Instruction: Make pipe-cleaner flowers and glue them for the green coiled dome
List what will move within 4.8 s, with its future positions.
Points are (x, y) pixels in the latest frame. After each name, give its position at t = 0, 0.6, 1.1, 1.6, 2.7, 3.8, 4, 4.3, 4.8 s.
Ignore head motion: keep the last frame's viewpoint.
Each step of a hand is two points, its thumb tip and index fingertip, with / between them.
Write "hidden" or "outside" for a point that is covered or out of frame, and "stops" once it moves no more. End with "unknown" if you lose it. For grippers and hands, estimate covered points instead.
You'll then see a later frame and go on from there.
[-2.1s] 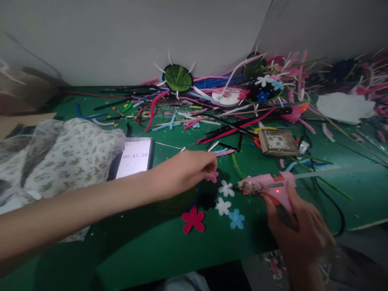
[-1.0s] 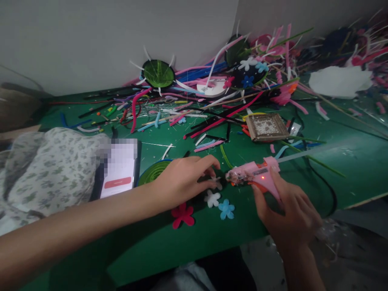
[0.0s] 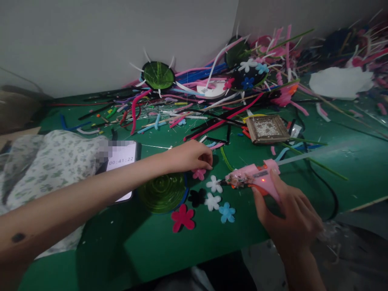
left hand: (211, 168)/(209, 169) (209, 167)/(210, 171) (210, 163)/(211, 161) (218, 155)/(217, 149) (212, 183)/(213, 186) (216, 186)/(217, 186) (215, 187)/(216, 187) (212, 185)/(216, 186) (215, 211)/(220, 191)

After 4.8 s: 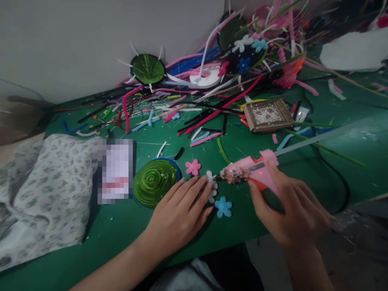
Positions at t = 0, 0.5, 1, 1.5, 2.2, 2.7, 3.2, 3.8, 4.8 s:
pink hot glue gun: (255, 171) (255, 170) (255, 170) (255, 171) (305, 159) (285, 160) (270, 160) (265, 180) (221, 203)
left hand: (209, 207)/(214, 185) (211, 208)/(211, 181) (212, 208)/(213, 182) (211, 185)/(213, 176) (207, 191)/(208, 177) (145, 131)/(146, 130) (160, 126)/(161, 126) (139, 180)/(142, 172) (163, 222)/(162, 216)
right hand: (257, 181)/(265, 163) (256, 181)/(264, 165) (256, 181)/(264, 164) (254, 181)/(270, 167) (287, 169)/(340, 149) unknown

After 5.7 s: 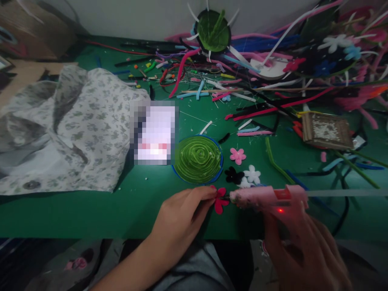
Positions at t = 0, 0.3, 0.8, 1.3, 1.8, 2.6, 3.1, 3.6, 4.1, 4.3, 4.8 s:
pink hot glue gun: (274, 201) (279, 216) (279, 213) (278, 211) (278, 209) (278, 208) stops
left hand: (212, 201)/(216, 196) (212, 202)/(218, 195) (216, 203)/(223, 192) (203, 209)/(207, 207) (193, 205)/(195, 207) (207, 200)/(212, 198) (180, 219)/(183, 216) (152, 214)/(150, 197) (150, 200)/(150, 200) (147, 201)/(149, 202) (211, 204)/(214, 198)
right hand: (270, 210)/(297, 206) (272, 229)/(267, 228) (275, 222)/(269, 226) (267, 221)/(276, 227) (269, 218)/(300, 220) (268, 214)/(296, 218) (266, 212)/(299, 218) (270, 215)/(292, 217) (268, 221)/(269, 219) (270, 220)/(276, 217) (267, 216)/(285, 215)

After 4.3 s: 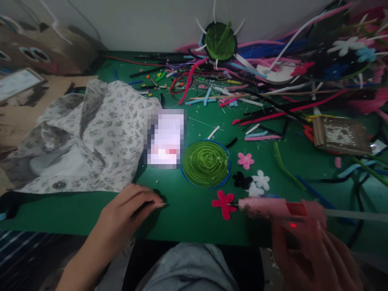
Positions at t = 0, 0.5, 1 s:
left hand: (158, 203)/(160, 203) (219, 208)/(222, 202) (224, 207)/(231, 204)
right hand: (280, 227)/(286, 223) (277, 222)/(297, 221) (274, 221)/(303, 220)

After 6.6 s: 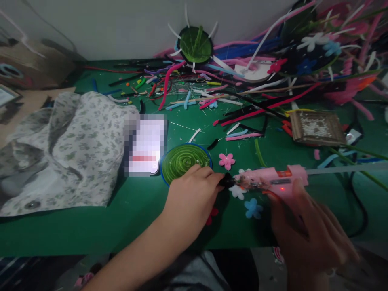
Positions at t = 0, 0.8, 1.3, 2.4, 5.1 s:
pink hot glue gun: (276, 183) (299, 171) (287, 160) stops
left hand: (218, 185)/(223, 179) (218, 184)/(222, 181) (219, 180)/(227, 168) (216, 188)/(228, 177) unknown
right hand: (274, 196)/(290, 184) (284, 182)/(328, 166) (270, 182)/(278, 175) (239, 186)/(236, 185) (340, 153)/(336, 133)

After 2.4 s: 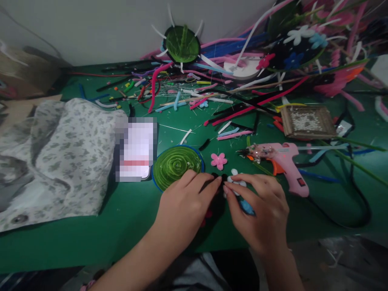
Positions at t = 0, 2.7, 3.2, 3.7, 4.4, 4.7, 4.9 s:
right hand: (231, 187)/(227, 185) (325, 149)/(321, 128) (306, 175)/(297, 152) (298, 186)/(291, 159) (273, 174)/(263, 152) unknown

